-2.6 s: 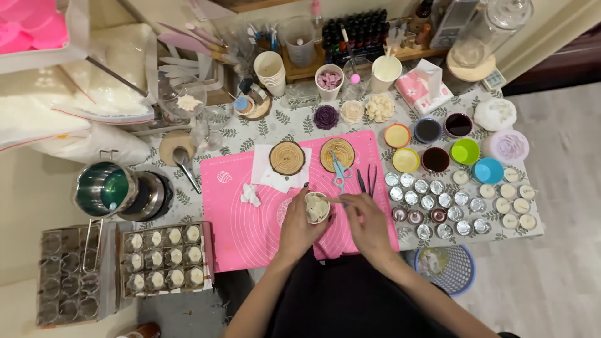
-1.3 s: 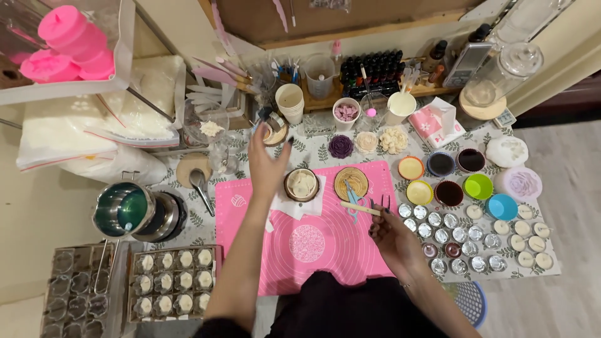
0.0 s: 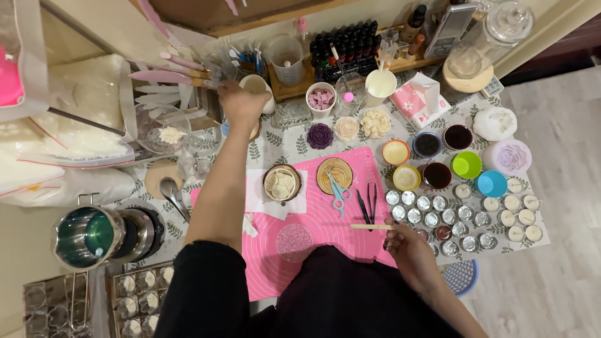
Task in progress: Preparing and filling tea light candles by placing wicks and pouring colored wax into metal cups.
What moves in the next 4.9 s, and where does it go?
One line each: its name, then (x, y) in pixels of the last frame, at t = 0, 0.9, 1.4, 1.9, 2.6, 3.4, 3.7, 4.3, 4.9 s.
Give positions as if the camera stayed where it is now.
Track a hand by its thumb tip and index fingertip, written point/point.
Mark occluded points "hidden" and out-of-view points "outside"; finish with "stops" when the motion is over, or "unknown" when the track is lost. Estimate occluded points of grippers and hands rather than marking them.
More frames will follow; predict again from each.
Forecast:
wooden stick: (371, 226) (369, 226) (362, 226) (365, 192) (339, 203) (302, 209) (259, 226) (212, 255) (90, 291)
pink paper cup: hidden hidden hidden (293, 230) (325, 230) (331, 225) stops
steel melting pot with green wax: (86, 237) (86, 237) (86, 237) (86, 237) (86, 237) (86, 237) (90, 239) (96, 237) (125, 251)
left hand: (266, 94)/(230, 82) (274, 97)/(228, 79) (275, 92)/(240, 74) (302, 250)/(270, 221) (298, 266)/(269, 231) (68, 327)/(20, 327) (84, 310)/(75, 306) (105, 289)/(112, 293) (119, 326)/outside
right hand: (398, 225)/(389, 225) (394, 222)/(384, 221) (388, 223)/(377, 220) (388, 200)/(378, 198) (361, 208)/(353, 205) (315, 237)/(312, 229) (275, 244)/(269, 240) (234, 263)/(233, 258) (110, 294)/(109, 283)

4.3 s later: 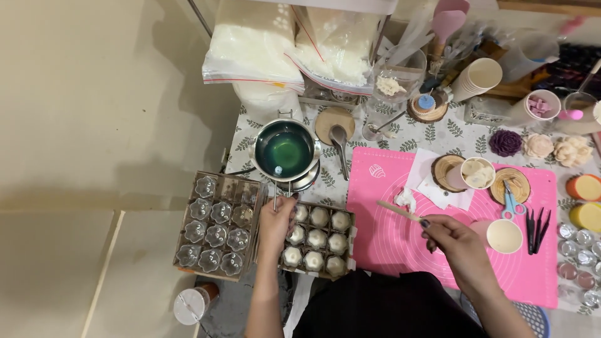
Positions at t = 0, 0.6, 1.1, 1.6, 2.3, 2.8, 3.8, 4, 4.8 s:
wooden stick: (399, 211) (357, 197) (403, 190) (390, 190) (321, 189) (318, 187) (537, 240) outside outside
pink paper cup: (499, 236) (499, 236) (499, 236) (499, 236) (499, 236) (499, 236) (499, 236) (499, 236) (536, 229)
steel melting pot with green wax: (285, 150) (334, 174) (343, 169) (284, 144) (278, 150) (281, 152) (274, 138) stops
left hand: (293, 199)/(295, 205) (329, 238)/(326, 249) (336, 230)/(333, 241) (293, 196)/(295, 201) (286, 198)/(287, 206) (291, 202)/(292, 209) (398, 213)/(374, 173) (429, 244)/(428, 211) (576, 250)/(570, 221)
right hand: (431, 228)/(423, 223) (383, 207)/(383, 198) (438, 215)/(434, 212) (420, 199)/(414, 196) (327, 174)/(318, 167) (331, 178)/(320, 168) (541, 260)/(532, 242) (596, 284)/(593, 266) outside

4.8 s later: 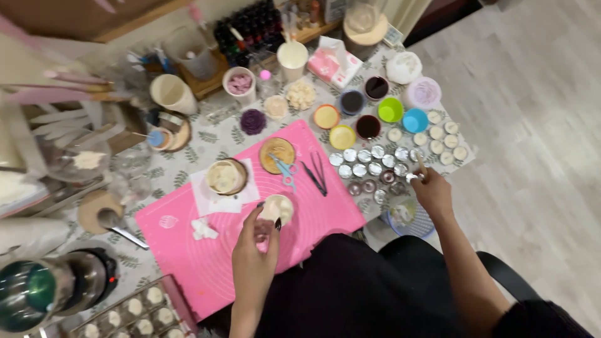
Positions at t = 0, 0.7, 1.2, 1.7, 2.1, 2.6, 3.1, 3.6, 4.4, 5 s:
wooden stick: (421, 165) (404, 164) (405, 163) (417, 168) (427, 172) (438, 178) (463, 149) (435, 155) (360, 173) (302, 207)
pink paper cup: (276, 210) (296, 207) stops
tea light in metal cup: (447, 158) (447, 158) (447, 158) (447, 158) (447, 158) (447, 158) (447, 153) (434, 157) (323, 181) (289, 202)
left hand: (274, 230)/(260, 207) (357, 215)/(344, 196) (363, 204)/(350, 187) (359, 208)/(348, 189) (369, 211)/(367, 209) (369, 203)/(370, 207) (373, 189)/(377, 184) (376, 185)/(382, 178) (318, 180)/(334, 169) (276, 207)/(293, 196)
right hand: (417, 180)/(420, 176) (402, 173)/(404, 165) (400, 171)/(399, 167) (433, 189)/(424, 189) (423, 187)/(414, 187) (423, 185)/(413, 186) (448, 152)/(465, 152) (438, 158)/(450, 151) (381, 184)/(373, 177) (313, 222)/(316, 218)

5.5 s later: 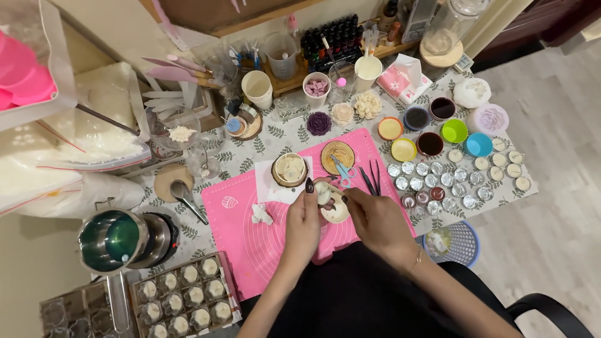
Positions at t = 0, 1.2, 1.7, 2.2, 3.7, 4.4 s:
wooden stick: (335, 191) hidden (346, 201) (352, 201) hidden (348, 205)
tea light in metal cup: (321, 192) (324, 199) (336, 205) (343, 207) (336, 201) (327, 208)
left hand: (313, 188)/(330, 183) (312, 195)/(329, 195) (324, 196)/(344, 206) (331, 197)/(355, 196) (330, 193)/(331, 198) (319, 199)/(335, 207)
right hand: (350, 204)/(345, 195) (340, 210)/(347, 211) (360, 210)/(356, 206) (366, 209)/(365, 211) (353, 197)/(341, 193) (369, 210)/(357, 200)

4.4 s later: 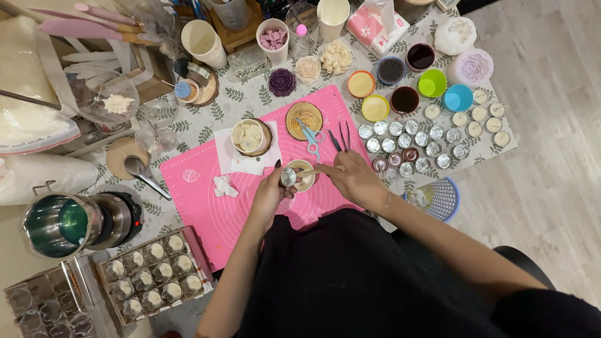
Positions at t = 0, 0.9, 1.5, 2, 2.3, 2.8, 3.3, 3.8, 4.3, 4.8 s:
wooden stick: (308, 173) (306, 171) (308, 173) (343, 152) (328, 144) (379, 156) (447, 150) (503, 145) (442, 89) (444, 85)
tea light in metal cup: (288, 177) (294, 175) (294, 172) (290, 169) (318, 176) (361, 173) (472, 158) (467, 149) stops
left hand: (279, 167)/(297, 174) (287, 168)/(293, 175) (288, 163)/(291, 167) (280, 164)/(296, 160) (308, 168)/(318, 165) (354, 160)/(359, 159) (370, 155)/(376, 158) (360, 157)/(365, 159) (354, 167)/(356, 162) (359, 169)/(360, 160)
right hand: (330, 178)/(317, 167) (322, 170)/(312, 164) (330, 177)/(319, 167) (359, 163)/(350, 149) (348, 168)/(332, 154) (377, 173)/(377, 165) (481, 160)/(482, 166) (486, 152)/(488, 153) (422, 116)/(436, 94) (424, 113)/(437, 91)

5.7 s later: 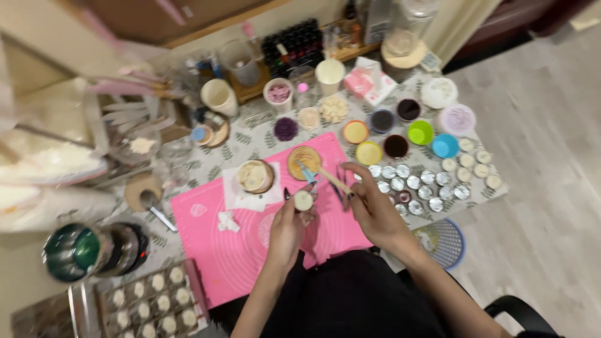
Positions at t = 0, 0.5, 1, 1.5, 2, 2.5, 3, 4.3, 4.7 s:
wooden stick: (334, 181) (304, 213) (297, 212) (297, 210) (294, 210) (295, 211) (294, 210) (296, 206) (299, 208)
tea light in metal cup: (302, 200) (288, 210) (285, 209) (282, 209) (283, 212) stops
left hand: (291, 197)/(310, 188) (275, 204)/(299, 198) (276, 203)/(295, 199) (271, 204)/(294, 203) (272, 206)/(294, 206) (274, 209)/(293, 207) (272, 207)/(290, 203) (273, 204)/(293, 200) (276, 207)/(295, 203)
right hand: (355, 201)/(341, 173) (316, 226)/(316, 218) (307, 225)/(308, 219) (309, 221)/(306, 214) (307, 218)/(303, 212) (306, 217)/(300, 211) (305, 215)/(299, 211) (307, 210)/(300, 203) (310, 214)/(303, 208)

